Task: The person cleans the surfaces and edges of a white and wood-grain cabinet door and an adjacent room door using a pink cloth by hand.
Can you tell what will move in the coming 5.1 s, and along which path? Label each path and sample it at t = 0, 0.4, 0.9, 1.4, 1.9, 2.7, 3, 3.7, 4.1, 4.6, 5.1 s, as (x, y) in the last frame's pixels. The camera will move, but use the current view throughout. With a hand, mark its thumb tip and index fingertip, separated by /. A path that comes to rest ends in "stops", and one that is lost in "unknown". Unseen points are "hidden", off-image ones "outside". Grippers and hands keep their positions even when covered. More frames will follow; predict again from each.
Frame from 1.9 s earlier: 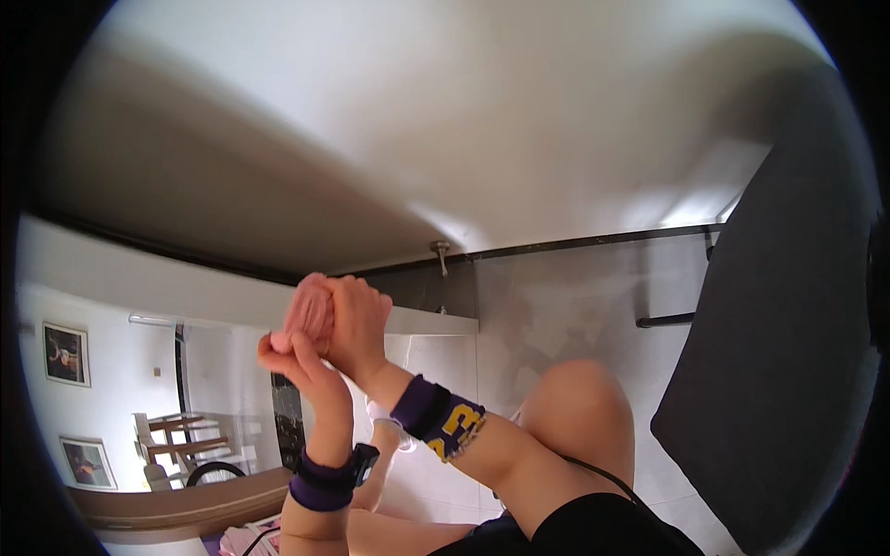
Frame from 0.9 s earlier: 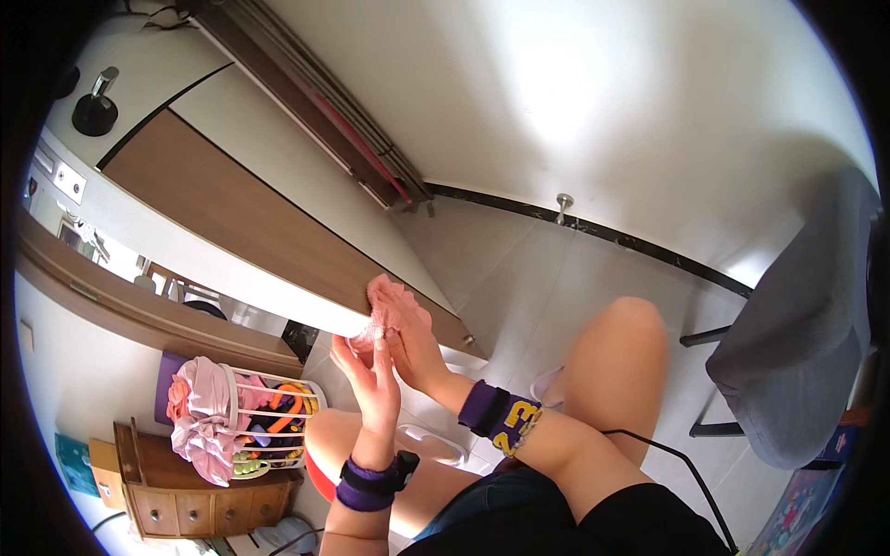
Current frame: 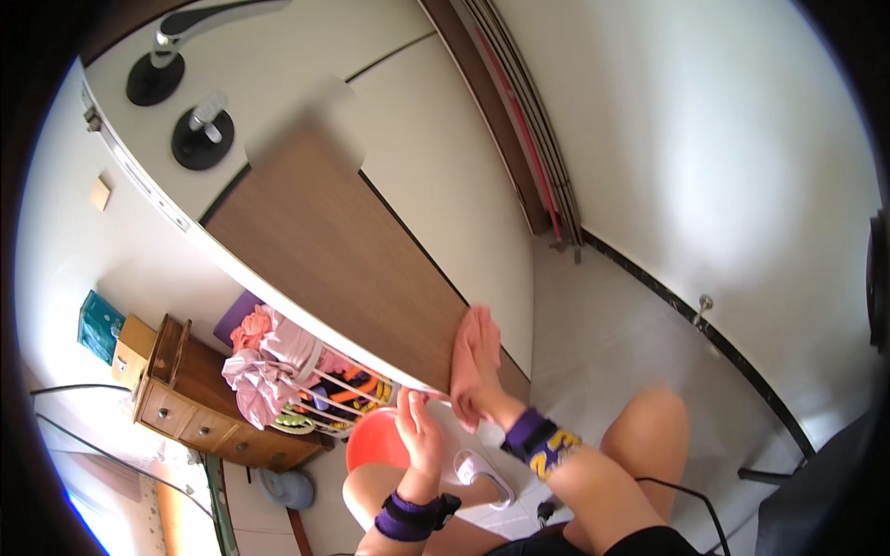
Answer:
pink cloth: (474, 359) (346, 247) (322, 169) (432, 273) (436, 364) (471, 312) (354, 80) (534, 134) (593, 361) (610, 332) (593, 407)
white and wood-grain door: (341, 195) (317, 151) (286, 141) (298, 172) (313, 175) (419, 67) (337, 22) (455, 40) (554, 122) (598, 184) (652, 203)
left hand: (411, 395)/(421, 382) (405, 398)/(412, 383) (384, 388)/(359, 358) (375, 390)/(347, 365) (388, 390)/(368, 359) (491, 393)/(494, 358) (515, 395)/(495, 347) (572, 388)/(558, 341) (578, 428)/(571, 402) (581, 414)/(572, 387) (583, 430)/(578, 413)
right hand: (438, 373)/(470, 312) (314, 275)/(329, 201) (293, 178)/(295, 117) (424, 241)/(432, 226) (406, 355)/(429, 311) (456, 313)/(474, 243) (315, 140)/(274, 24) (499, 158)/(472, 20) (582, 353)/(634, 323) (614, 317)/(682, 281) (598, 405)/(628, 390)

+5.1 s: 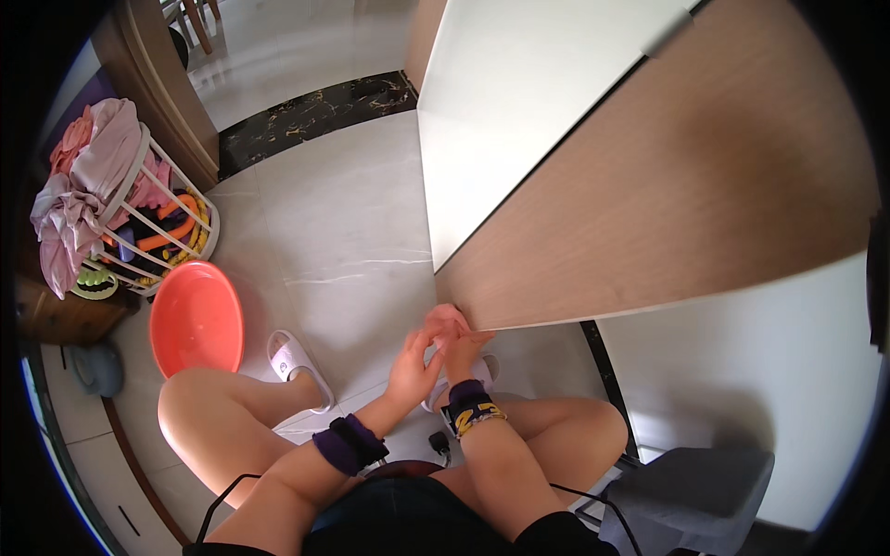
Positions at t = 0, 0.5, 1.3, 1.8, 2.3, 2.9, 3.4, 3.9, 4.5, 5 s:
pink cloth: (449, 325) (451, 331) (678, 219) (675, 205) (622, 194) (654, 144) (542, 161) (369, 291) (306, 159) hidden
white and wood-grain door: (612, 160) (611, 166) (684, 55) (729, 59) (702, 17) hidden outside hidden hidden hidden
left hand: (441, 354)/(438, 331) (452, 353)/(448, 332) (643, 305)/(668, 251) (662, 277)/(671, 173) (618, 279)/(626, 175) (625, 230)/(643, 118) (512, 227)/(492, 116) (200, 231)/(214, 191) (123, 332)/(123, 249) unknown
right hand: (449, 321)/(485, 317) (460, 326)/(456, 322) (724, 229)/(765, 227) (724, 238)/(698, 187) (645, 228)/(648, 182) (665, 183)/(677, 125) (562, 193)/(624, 120) (407, 222)/(445, 124) (249, 225)/(251, 137) unknown

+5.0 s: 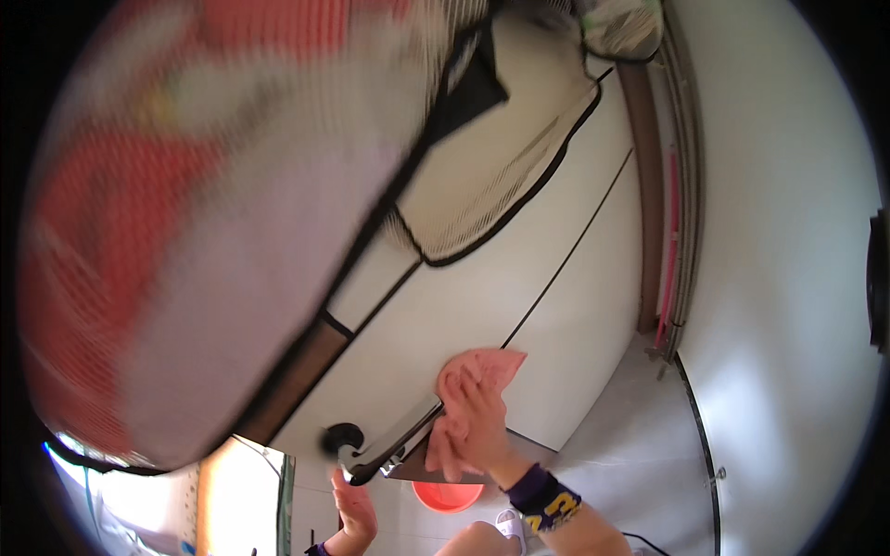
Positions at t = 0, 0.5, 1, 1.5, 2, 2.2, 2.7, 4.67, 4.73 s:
pink cloth: (470, 400) (456, 334) (516, 270) (601, 251) (477, 422) (485, 435) (519, 485) hidden hidden
white and wood-grain door: (466, 306) (527, 243) (542, 236) (542, 347) (565, 291) (605, 272) (278, 301) hidden hidden
left hand: (335, 492)/(339, 447) (264, 442)/(283, 415) (288, 457)/(296, 441) (278, 510)/(279, 496) (296, 499)/(293, 482) (327, 464)/(325, 446) (348, 465)/(323, 438) unknown
right hand: (445, 420)/(448, 381) (399, 349)/(436, 280) (521, 226)/(557, 195) (586, 233)/(603, 230) (460, 459)/(479, 427) (488, 384)/(501, 373) (544, 426)/(502, 447) unknown

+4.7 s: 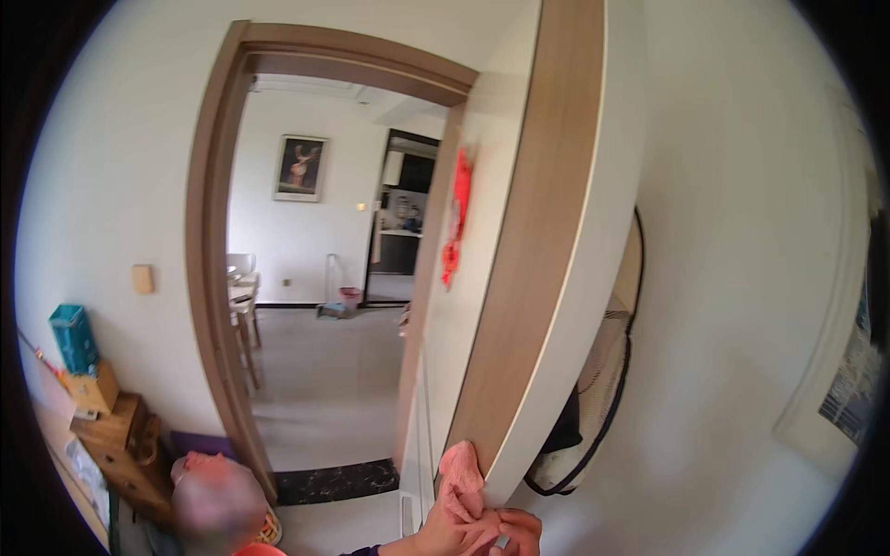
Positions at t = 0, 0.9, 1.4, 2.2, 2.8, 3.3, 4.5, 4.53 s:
pink cloth: (467, 498) (664, 369) (686, 308) (700, 144) (619, 460) (616, 453) (575, 464) (572, 458)
white and wood-grain door: (515, 292) (507, 265) (501, 250) (509, 270) (510, 298) (497, 340) (550, 397) (552, 397)
left hand: (495, 521)/(470, 470) (656, 367)/(692, 301) (692, 287)/(716, 246) (721, 76)/(721, 42) (611, 467)/(635, 439) (617, 460)/(640, 424) (594, 472)/(585, 430) (590, 469)/(580, 427)
right hand: (487, 544)/(498, 521) (543, 522)/(562, 493) (564, 508)/(581, 483) (560, 507)/(571, 488) (611, 512)/(621, 490) (607, 506)/(633, 479) (569, 531)/(593, 505) (569, 530)/(591, 504)

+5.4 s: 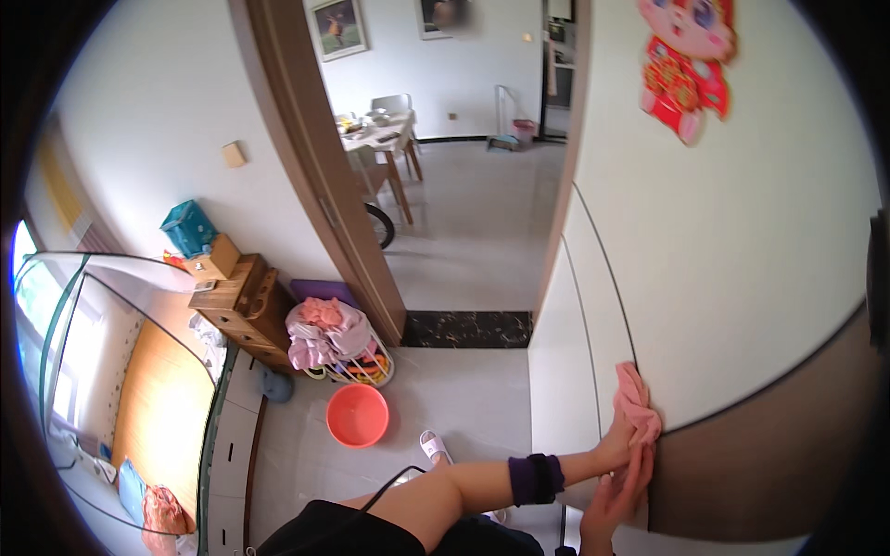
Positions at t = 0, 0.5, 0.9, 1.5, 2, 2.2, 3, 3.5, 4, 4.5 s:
pink cloth: (637, 410) (465, 255) (347, 228) (302, 168) (272, 75) (281, 104) (264, 41) outside (265, 55) (316, 203)
left hand: (649, 423)/(651, 410) (485, 287)/(492, 293) (368, 238)/(359, 218) (311, 165)/(314, 159) (278, 83)/(250, 76) (287, 110)/(267, 99) (267, 43)/(250, 28) outside (268, 68)/(253, 49) (322, 204)/(318, 198)
right hand: (610, 474)/(640, 445) (478, 305)/(486, 283) (371, 243)/(368, 233) (315, 173)/(308, 162) (281, 91)/(279, 71) (288, 123)/(287, 102) (269, 57)/(273, 33) outside (271, 75)/(270, 52) (321, 210)/(322, 196)

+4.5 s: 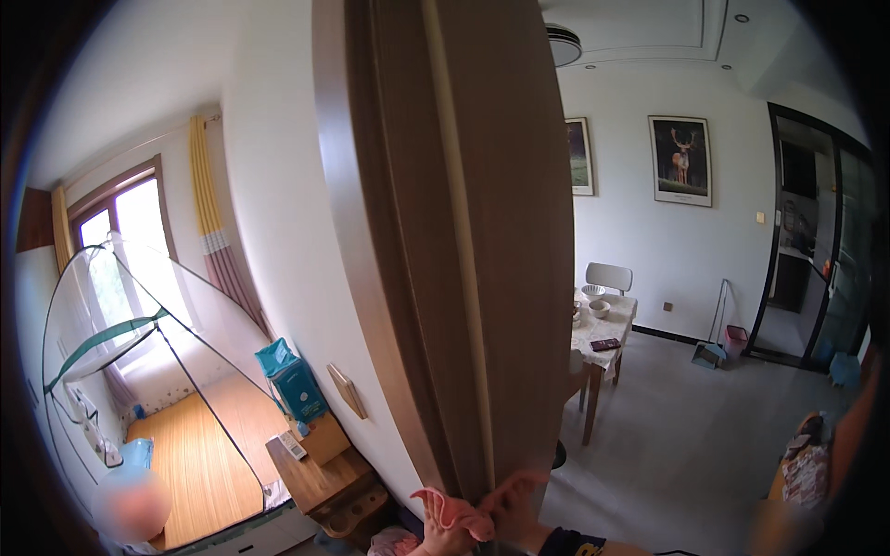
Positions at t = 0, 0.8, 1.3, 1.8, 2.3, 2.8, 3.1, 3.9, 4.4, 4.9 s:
pink cloth: (473, 512) (470, 424) (470, 42) (507, 400) (512, 452) (509, 137) outside (498, 142) (521, 453) (525, 484)
left hand: (481, 521)/(478, 512) (474, 442)/(443, 399) (454, 22)/outside (513, 429)/(503, 383) (506, 484)/(509, 438) (509, 177)/(520, 84) (476, 5)/outside (511, 168)/(513, 72) (503, 481)/(508, 447) (512, 517)/(508, 488)
right hand: (476, 521)/(487, 502) (500, 447)/(491, 423) (491, 79)/(503, 26) (514, 428)/(514, 395) (516, 472)/(517, 436) (508, 176)/(523, 115) (487, 28)/outside (507, 158)/(524, 92) (515, 458)/(515, 432) (524, 483)/(541, 448)

